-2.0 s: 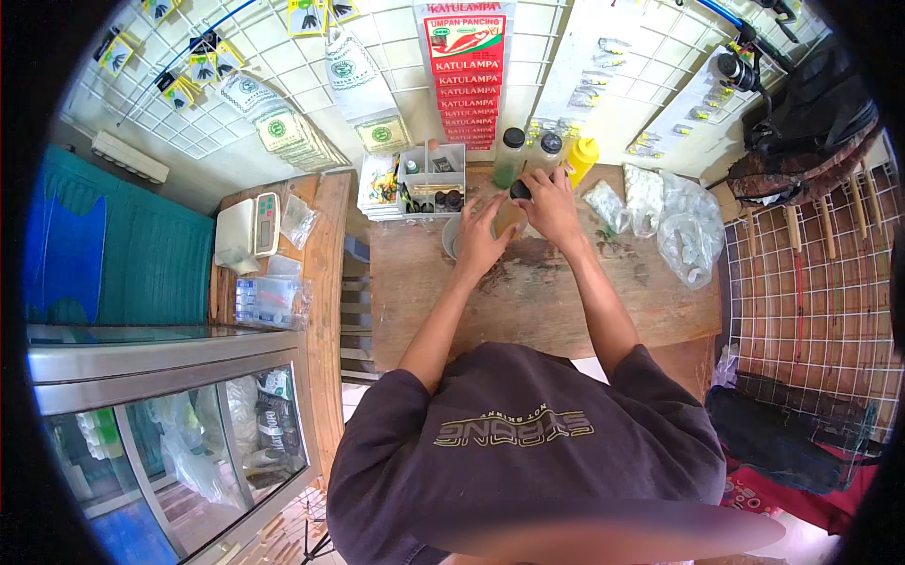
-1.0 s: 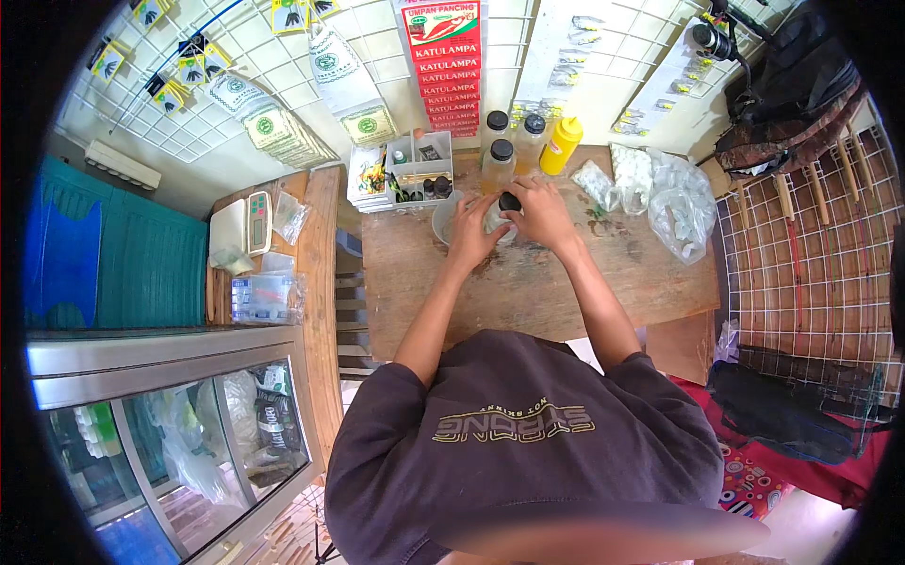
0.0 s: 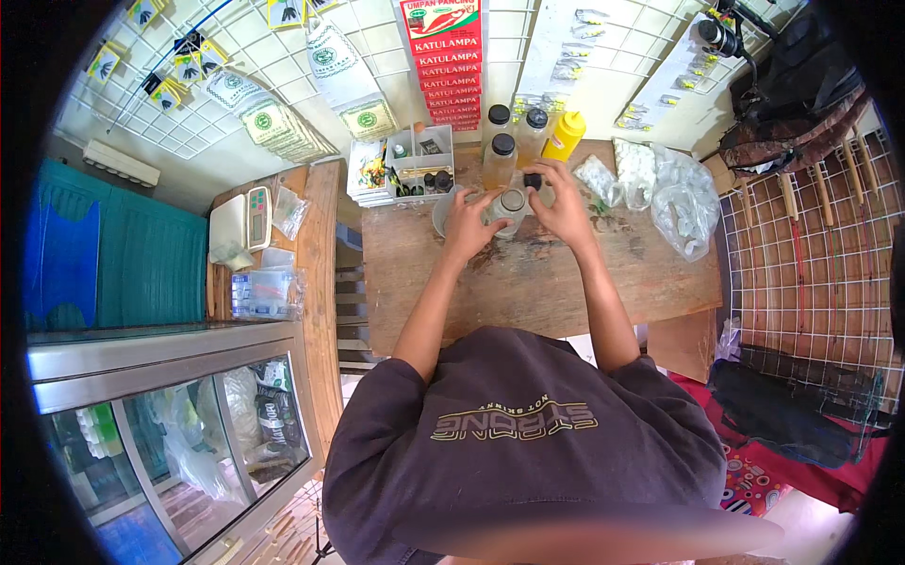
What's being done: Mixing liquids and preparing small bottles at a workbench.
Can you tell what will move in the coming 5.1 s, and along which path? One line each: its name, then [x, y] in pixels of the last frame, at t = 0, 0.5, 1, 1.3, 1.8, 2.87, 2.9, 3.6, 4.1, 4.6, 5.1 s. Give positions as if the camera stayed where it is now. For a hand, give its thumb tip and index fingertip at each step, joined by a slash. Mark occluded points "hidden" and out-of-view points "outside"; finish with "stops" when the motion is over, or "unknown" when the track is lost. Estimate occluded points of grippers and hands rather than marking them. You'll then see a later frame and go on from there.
clear plastic bottle: [506, 215] [509, 211] [508, 211] [505, 213] [512, 220] [528, 220] [528, 220] [517, 203] [515, 199] [510, 204] [507, 205]
black bottle cap: [532, 181] [533, 232] hidden hidden hidden hidden hidden [528, 238] [529, 225] [530, 174] [518, 188]
translucent measuring cup: [448, 216] [467, 216] [462, 217] [463, 217] [466, 215] [464, 215] [464, 215] [465, 215] [470, 217] [453, 214] [453, 214]
left hand: [511, 226]/[500, 190] [483, 235]/[456, 198] [477, 243]/[434, 199] [474, 244]/[439, 201] [474, 243]/[443, 196] [474, 242]/[444, 197] [475, 242]/[445, 197] [474, 241]/[443, 196] [485, 230]/[465, 189] [515, 213]/[505, 184] [515, 213]/[503, 186]
right hand: [532, 194]/[531, 171] [527, 239]/[537, 214] [495, 218]/[520, 182] [494, 227]/[501, 188] [507, 240]/[498, 200] [504, 236]/[492, 197] [503, 237]/[492, 197] [505, 205]/[523, 172] [522, 232]/[536, 198] [537, 182]/[544, 164] [523, 199]/[513, 183]

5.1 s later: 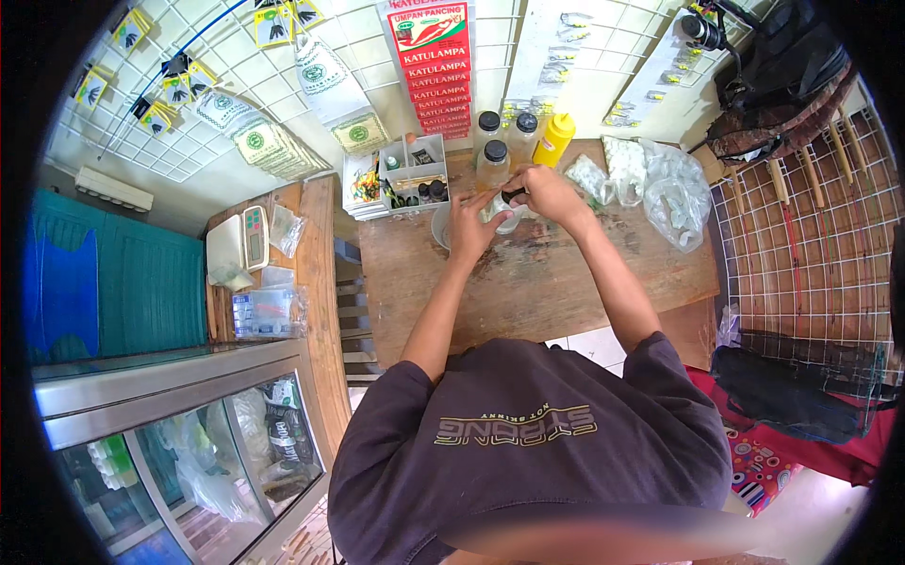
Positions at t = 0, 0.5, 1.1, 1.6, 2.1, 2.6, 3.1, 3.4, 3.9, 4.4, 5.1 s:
clear plastic bottle: [501, 210] [506, 212] [521, 181] [531, 172] stops
black bottle cap: [512, 194] [518, 191] [531, 160] [538, 151] stops
translucent measuring cup: [445, 226] [445, 226] [445, 226] [445, 226] [445, 226] [445, 226] [457, 228] [484, 232] [500, 235] [498, 232] [495, 227]
thin translucent stirring stick: hidden hidden hidden hidden hidden [489, 170] [531, 209] [540, 222] [534, 233] stops
left hand: [510, 218]/[496, 193] [515, 218]/[500, 192] [495, 192]/[485, 160] [412, 188]/[406, 175] [417, 177]/[413, 171] [449, 220]/[432, 194] [468, 261]/[434, 236] [467, 258]/[451, 237] [470, 251]/[468, 229] [464, 248]/[467, 226] [460, 248]/[464, 224]
right hand: [517, 204]/[506, 189] [517, 202]/[523, 180] [526, 178]/[530, 156] [480, 175]/[480, 153] [443, 183]/[443, 162] [475, 182]/[477, 174] [537, 209]/[540, 202] [537, 227]/[540, 220] [539, 235]/[536, 229] [538, 228]/[532, 227] [536, 229]/[528, 230]

